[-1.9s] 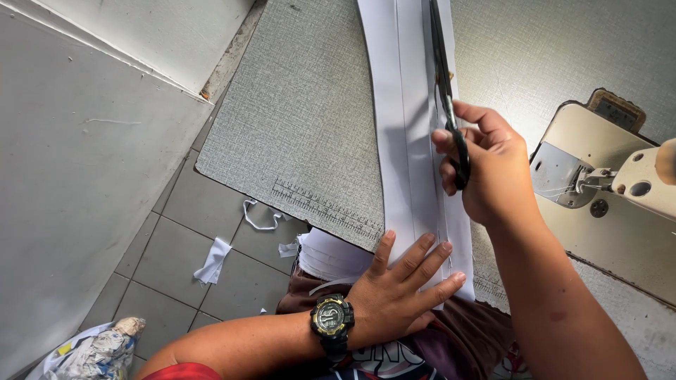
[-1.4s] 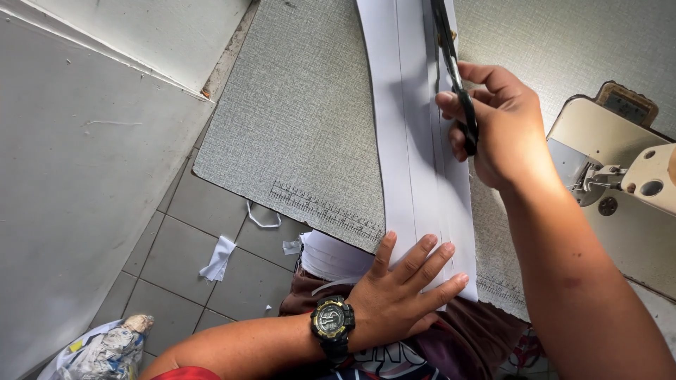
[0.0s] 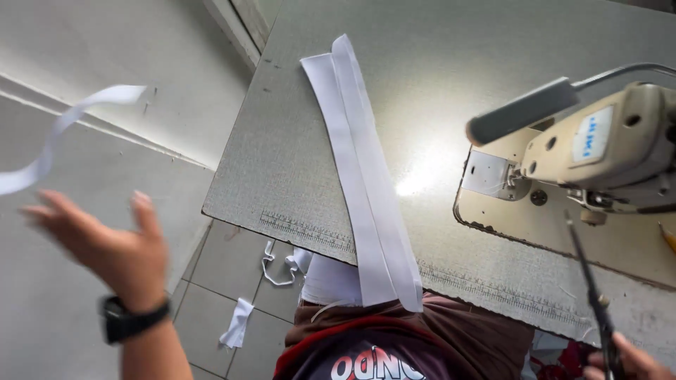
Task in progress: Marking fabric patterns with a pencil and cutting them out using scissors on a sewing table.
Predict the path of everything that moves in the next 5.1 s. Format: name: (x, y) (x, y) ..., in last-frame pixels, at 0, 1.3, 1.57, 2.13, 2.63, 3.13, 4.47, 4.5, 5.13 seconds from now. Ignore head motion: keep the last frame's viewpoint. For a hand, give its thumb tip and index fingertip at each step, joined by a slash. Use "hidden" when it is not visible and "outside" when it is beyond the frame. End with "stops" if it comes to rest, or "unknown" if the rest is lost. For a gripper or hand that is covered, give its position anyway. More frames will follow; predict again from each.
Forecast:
black tailor scissors: (598, 308) (617, 237) stops
narrow white fabric collar piece: (364, 174) (389, 264) (469, 245) (407, 221) (562, 294) (646, 363) (524, 339) (524, 340) outside
left hand: (148, 196)/(70, 198) (443, 280)/(425, 280) (388, 234)/(377, 240) (409, 223)/(423, 215) (449, 326)/(455, 295) (438, 315)/(452, 310) (554, 337)/(530, 297) (546, 335)/(515, 315) (540, 300)/(543, 281)
right hand: (586, 362)/(613, 321) (499, 299)/(488, 289) (562, 291)/(559, 273) (445, 285)/(445, 256) (580, 296)/(583, 270) outside (513, 369)/(512, 342) (513, 371)/(510, 344) outside

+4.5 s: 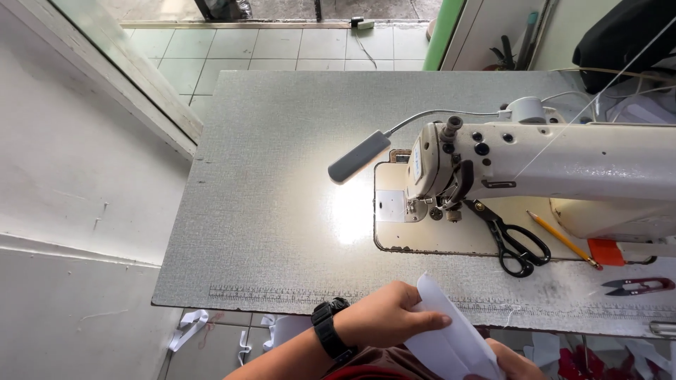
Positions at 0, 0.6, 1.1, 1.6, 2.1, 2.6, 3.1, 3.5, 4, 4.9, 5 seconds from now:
narrow white fabric collar piece: (452, 340) outside outside outside outside hidden hidden hidden hidden hidden hidden
left hand: (448, 323)/(431, 317) (447, 298)/(448, 282) (441, 298)/(443, 292) (440, 297)/(440, 286) (455, 294)/(455, 287) (440, 321)/(440, 315) (346, 356)/(343, 314) (325, 341)/(320, 307) (293, 340)/(282, 316) (319, 335)/(310, 308) (320, 334)/(311, 306)
right hand: (464, 378)/(459, 354) outside outside outside outside unknown

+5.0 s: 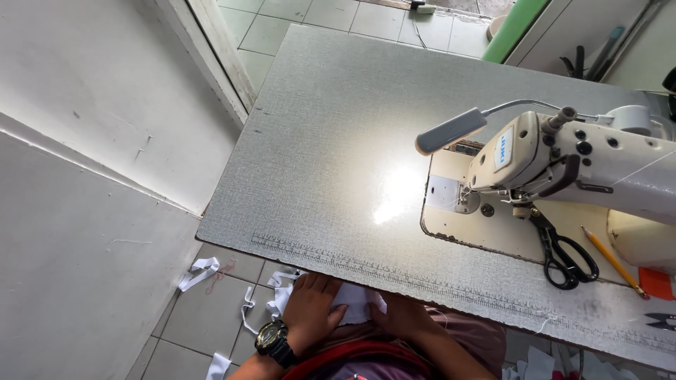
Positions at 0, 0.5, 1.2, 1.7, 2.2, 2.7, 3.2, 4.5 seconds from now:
wide white fabric panel with patterns: (354, 302) (360, 312) (355, 332) (397, 344) (384, 265) (401, 229) (392, 238) (376, 221)
left hand: (347, 309)/(341, 280) (358, 322)/(354, 283) (350, 339)/(340, 321) (331, 332)/(322, 326) (253, 208)/(261, 204) (351, 210)/(350, 180) (336, 221)/(334, 185) (281, 136)/(268, 119)
right hand: (371, 308)/(372, 284) (367, 328)/(371, 292) (403, 331)/(403, 335) (486, 348)/(476, 335) (548, 291)/(536, 291) (449, 273)/(456, 247) (455, 260)/(457, 245) (475, 253)/(478, 242)

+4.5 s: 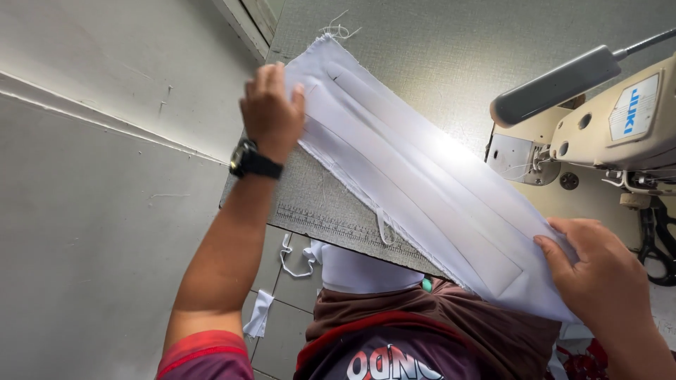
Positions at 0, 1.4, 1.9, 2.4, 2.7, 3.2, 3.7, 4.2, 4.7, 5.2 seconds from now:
black tailor scissors: (657, 234) (657, 234) (657, 234) (657, 234) (657, 234) (657, 234) (657, 234) (657, 234) (657, 234) (657, 262)
wide white fabric panel with patterns: (417, 185) (419, 192) (411, 188) (426, 187) (425, 187) (438, 199) (442, 195) (420, 170) (401, 148) (394, 144)
left hand: (304, 91)/(288, 69) (282, 97)/(277, 96) (275, 98)/(274, 96) (274, 98)/(271, 98) (277, 91)/(267, 97) (270, 95)/(268, 95) (293, 97)/(282, 80) (351, 126)/(317, 81) (368, 127)/(349, 83) (382, 151)/(365, 107)
right hand: (545, 243)/(550, 228) (577, 282)/(582, 260) (579, 281)/(576, 276) (608, 277)/(611, 252) (602, 277)/(610, 251) (595, 275)/(608, 247) (596, 273)/(605, 244) (493, 290)/(501, 259) (670, 282)/outside (638, 310)/(664, 261)

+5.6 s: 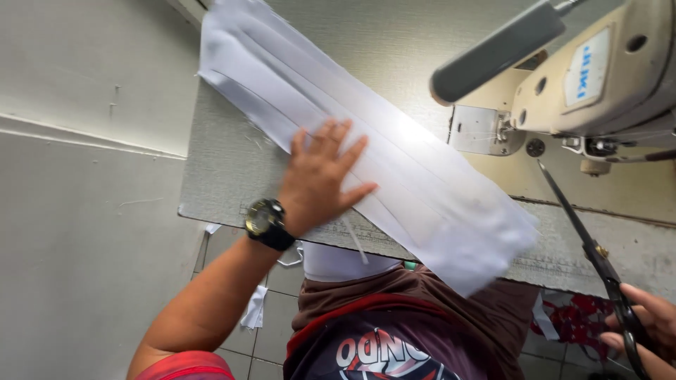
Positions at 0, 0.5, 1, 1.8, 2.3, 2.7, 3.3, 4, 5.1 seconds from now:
black tailor scissors: (604, 266) (569, 257) (446, 274) (430, 243) (426, 230) (425, 223) (424, 206) (483, 349) (466, 288)
wide white fabric panel with patterns: (370, 153) (354, 155) (307, 155) (306, 169) (305, 180) (308, 183) (301, 187) (318, 104) (344, 125)
short white fabric offcut: hidden hidden hidden hidden hidden hidden (444, 170) (399, 293) (386, 286)
left hand: (375, 183)/(364, 136) (371, 186)/(360, 129) (306, 175)/(262, 134) (310, 191)/(266, 148) (312, 202)/(268, 157) (314, 207)/(270, 161) (315, 212)/(272, 165) (334, 140)/(333, 81) (348, 166)/(325, 112)
right hand: (601, 339)/(622, 280) (573, 333)/(589, 273) (460, 342)/(459, 291) (430, 305)/(440, 263) (425, 295)/(437, 254) (428, 288)/(437, 247) (430, 267)/(438, 230) outside/(523, 365) (496, 362)/(486, 307)

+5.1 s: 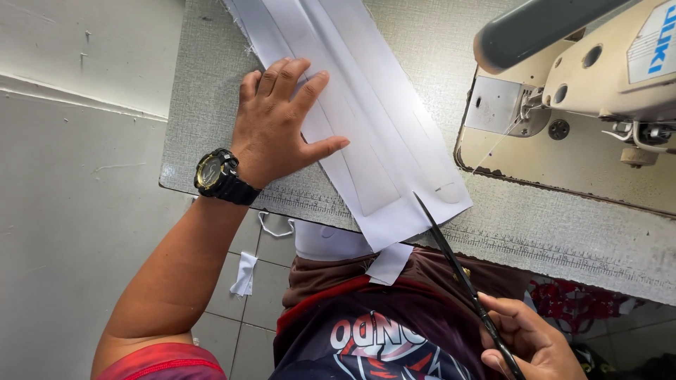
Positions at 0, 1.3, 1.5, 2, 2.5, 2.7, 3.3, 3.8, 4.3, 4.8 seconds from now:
black tailor scissors: (463, 279) (444, 255) (438, 252) (434, 246) (424, 233) (423, 231) (417, 216) (410, 208) (406, 198) (399, 184)
wide white fabric panel with patterns: (343, 95) (344, 98) (345, 102) (354, 116) (356, 131) (356, 133) (353, 134) (354, 131) (353, 141) (353, 150)
left hand: (345, 143)/(323, 78) (359, 165)/(335, 99) (362, 173)/(340, 108) (370, 191)/(347, 128) (375, 207)/(349, 134) (376, 209)/(349, 137) (379, 214)/(354, 148) (356, 170)/(329, 89) (364, 187)/(334, 105) (369, 197)/(340, 115)
right hand: (484, 351)/(479, 296) (458, 324)/(460, 273) (452, 319)/(453, 266) (443, 314)/(446, 261) (431, 301)/(435, 252) (429, 299)/(434, 250) (422, 282)/(426, 235) (417, 273)/(419, 226) (413, 263)/(416, 218) (407, 248)/(411, 205)

